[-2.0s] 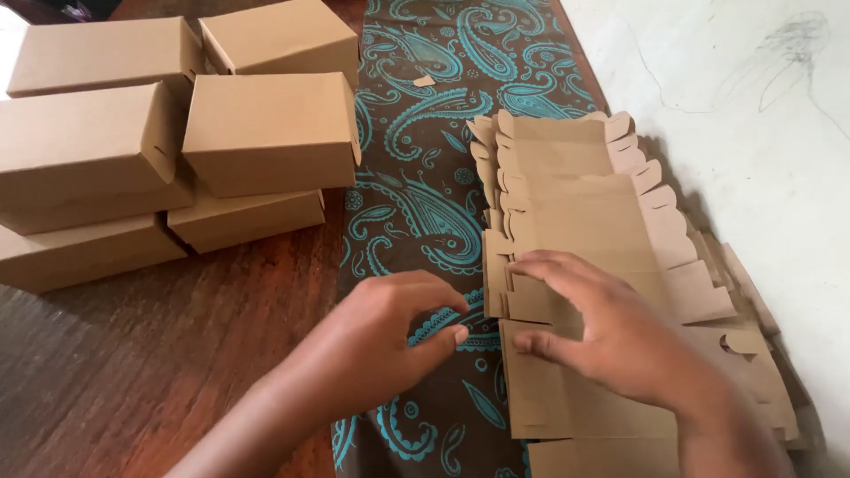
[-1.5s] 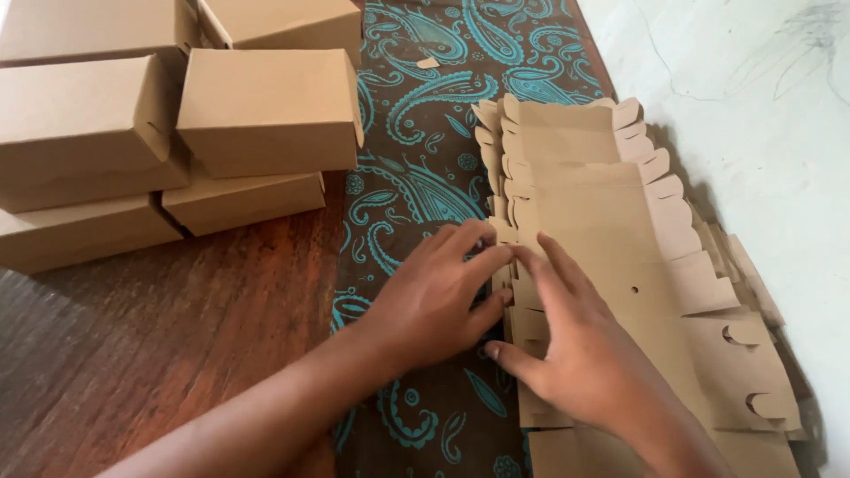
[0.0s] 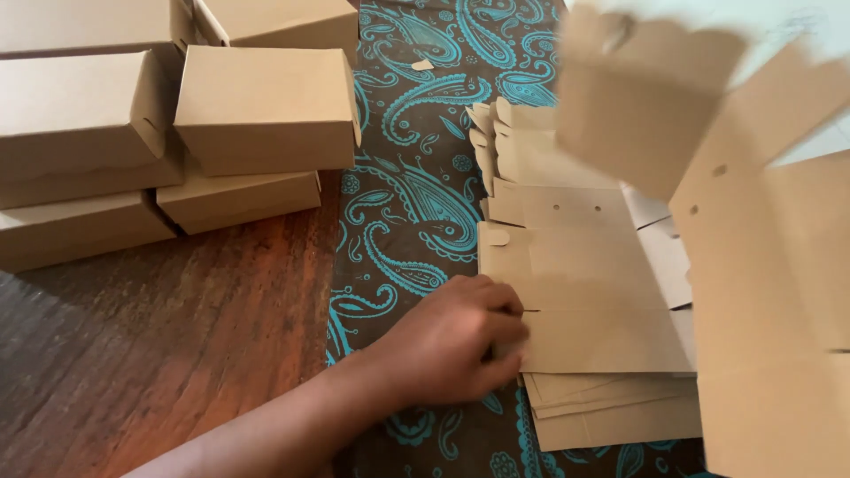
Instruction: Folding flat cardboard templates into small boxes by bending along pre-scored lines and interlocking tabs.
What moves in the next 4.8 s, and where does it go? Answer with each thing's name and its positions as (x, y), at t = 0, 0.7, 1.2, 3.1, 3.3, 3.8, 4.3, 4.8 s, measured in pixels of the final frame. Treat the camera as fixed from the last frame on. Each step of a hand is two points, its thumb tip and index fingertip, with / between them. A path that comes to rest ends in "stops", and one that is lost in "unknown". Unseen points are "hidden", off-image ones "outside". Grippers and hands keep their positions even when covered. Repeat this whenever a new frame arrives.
brown cardboard box template with scalloped flaps: hidden (594, 295) (585, 290) (742, 276) (542, 264) (495, 271) (476, 273) (469, 279)
left hand: (526, 349)/(519, 339) (537, 288)/(519, 234) (531, 292)/(527, 252) (507, 242)/(515, 237) (469, 162)/(492, 187) (387, 111)/(437, 85) (398, 191)/(417, 129) (393, 197)/(417, 127)

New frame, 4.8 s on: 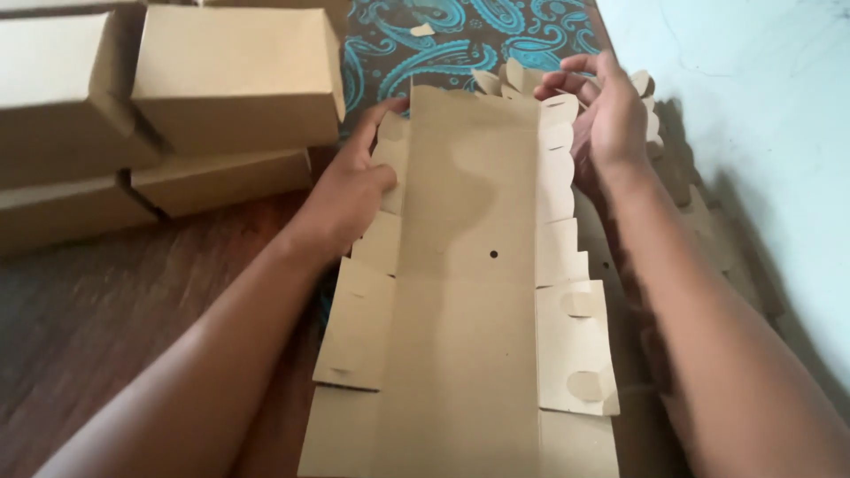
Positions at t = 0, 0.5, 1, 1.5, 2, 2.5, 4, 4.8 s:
brown cardboard box template with scalloped flaps: (467, 266) (465, 273) (462, 273) (464, 279) (461, 285) (465, 263) (466, 202) (493, 174)
left hand: (386, 178)/(414, 100) (394, 185)/(418, 98) (388, 188)/(409, 103) (383, 117)/(434, 101) (404, 151)/(422, 109) (428, 153)/(434, 142) (409, 128)/(442, 155) (442, 184)/(454, 193)
right hand: (603, 58)/(566, 69) (598, 107)/(562, 91) (558, 129)/(541, 130) (535, 124)/(543, 143) (558, 128)/(540, 152) (532, 133)/(543, 152) (530, 157)/(528, 164) (533, 141)/(514, 142)

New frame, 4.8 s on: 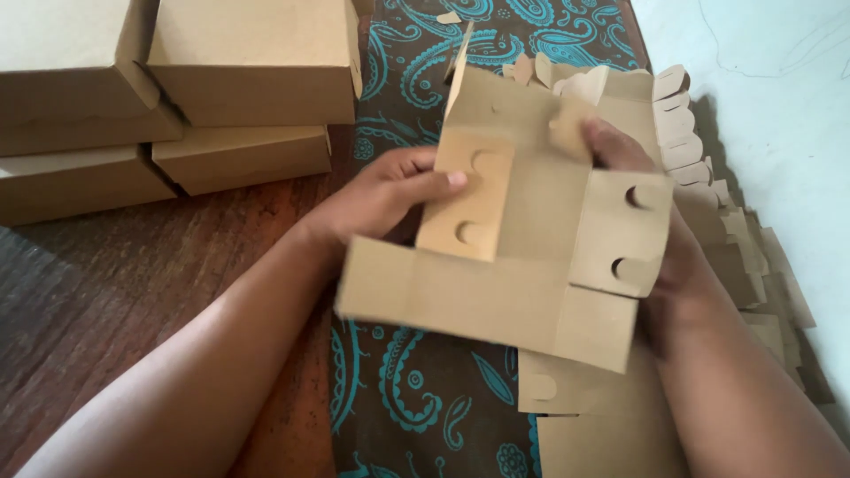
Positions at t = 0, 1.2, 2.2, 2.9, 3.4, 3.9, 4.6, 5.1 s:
brown cardboard box template with scalloped flaps: (521, 166) (557, 128) (489, 212) (485, 204) (483, 209) (479, 212) (476, 225) (480, 225)
left hand: (467, 175)/(478, 185) (473, 186)/(480, 182) (410, 276)/(428, 268) (424, 277)/(435, 248) (425, 289)/(450, 266) (430, 282)/(431, 270) (410, 359)/(444, 337) (421, 331)/(436, 303)
right hand: (566, 133)/(545, 134) (612, 181)/(604, 81) (586, 306)/(586, 223) (639, 343)/(642, 303) (581, 369)/(597, 307) (544, 358)/(530, 336) (540, 365)/(526, 353) (528, 335)/(524, 331)

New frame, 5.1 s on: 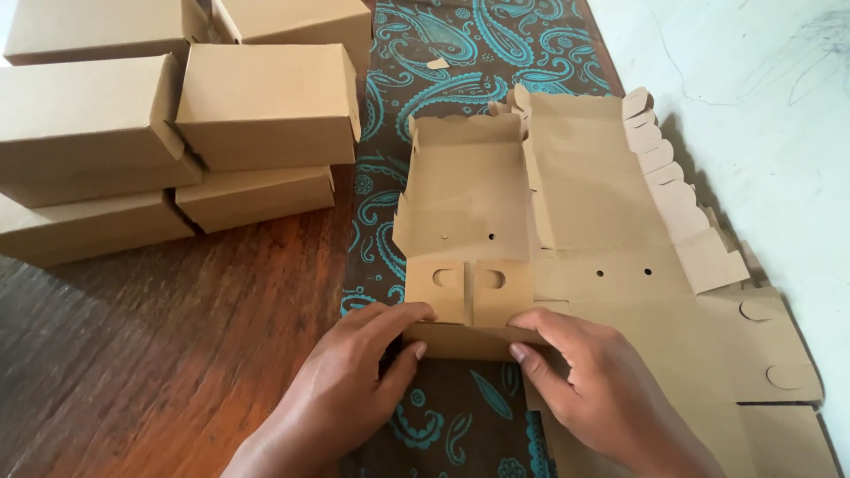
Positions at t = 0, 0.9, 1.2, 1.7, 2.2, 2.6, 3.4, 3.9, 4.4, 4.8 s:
brown cardboard box template with scalloped flaps: (469, 247) (468, 253) (466, 257) (463, 257) (460, 266) (459, 257) (451, 255) stops
left hand: (418, 347)/(431, 321) (414, 332)/(433, 298) (412, 339)/(420, 307) (419, 365)/(425, 316) (389, 349)/(422, 334) (401, 327)/(421, 316) (393, 262)/(380, 277) (408, 274)/(389, 259) (397, 285)/(408, 255) (399, 273)/(393, 216)
right hand: (518, 347)/(515, 344) (516, 340)/(517, 312) (507, 348)/(501, 316) (512, 351)/(500, 320) (523, 341)/(516, 325) (514, 330)/(514, 323) (504, 265)/(517, 235) (507, 266)/(527, 219) (528, 222)/(504, 219) (507, 245)/(503, 214)

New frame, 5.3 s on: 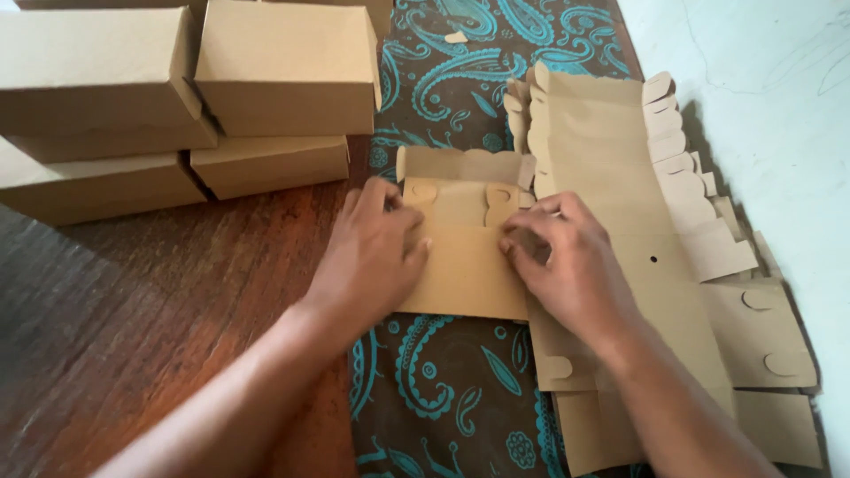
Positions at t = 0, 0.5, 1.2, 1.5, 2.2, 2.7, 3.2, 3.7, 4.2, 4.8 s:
brown cardboard box template with scalloped flaps: (464, 239) (463, 236) (462, 241) (463, 238) (462, 249) (462, 252) (464, 256) (470, 256) (464, 260) (463, 319)
left hand: (420, 245)/(417, 223) (444, 236)/(432, 190) (443, 231)/(416, 206) (429, 217)/(418, 189) (442, 236)/(426, 207) (458, 258)/(433, 192) (456, 263)/(453, 200) (478, 314)/(450, 220) (456, 305)/(458, 309) (450, 391)/(425, 401)
right hand: (517, 246)/(512, 220) (515, 168)/(509, 154) (511, 188)/(504, 180) (512, 190)/(503, 180) (484, 232)/(494, 209) (460, 254)/(482, 198) (495, 206)/(482, 191) (500, 197)/(499, 180) (506, 226)/(507, 231) (485, 341)/(472, 341)

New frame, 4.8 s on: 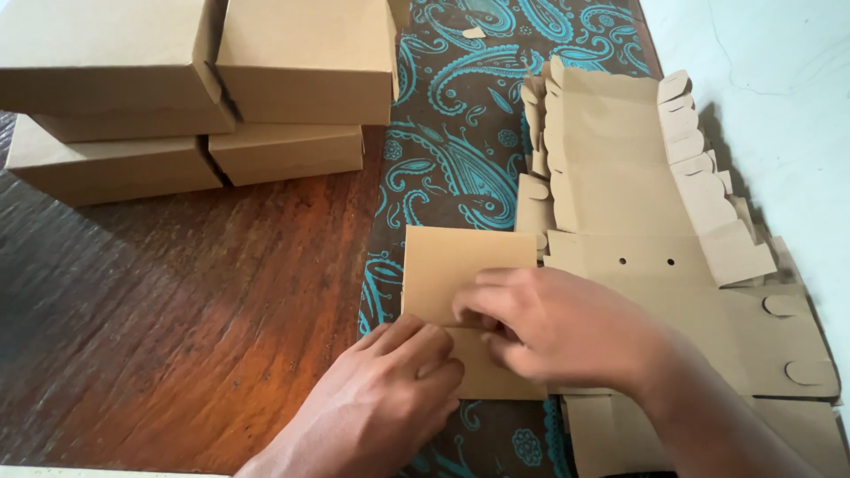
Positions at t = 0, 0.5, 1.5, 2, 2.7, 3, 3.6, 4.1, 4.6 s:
brown cardboard box template with scalloped flaps: (471, 312) (481, 312) (481, 312) (468, 263) (472, 258) (470, 267) (474, 263) (481, 260) (483, 264)
left hand: (456, 384)/(430, 393) (415, 337)/(399, 317) (464, 201)/(476, 164) (467, 183)/(499, 151) (487, 201)/(527, 155) (493, 191)/(536, 135) (513, 146)/(519, 141) (523, 161)/(531, 146) (533, 159)/(539, 147)
right hand: (493, 336)/(479, 336) (631, 148)/(631, 166) (498, 182)/(514, 146) (527, 178)/(513, 148) (537, 170)/(530, 162) (535, 170)/(527, 150) (531, 162)/(530, 149) (532, 153)/(540, 142) (541, 153)/(551, 144)

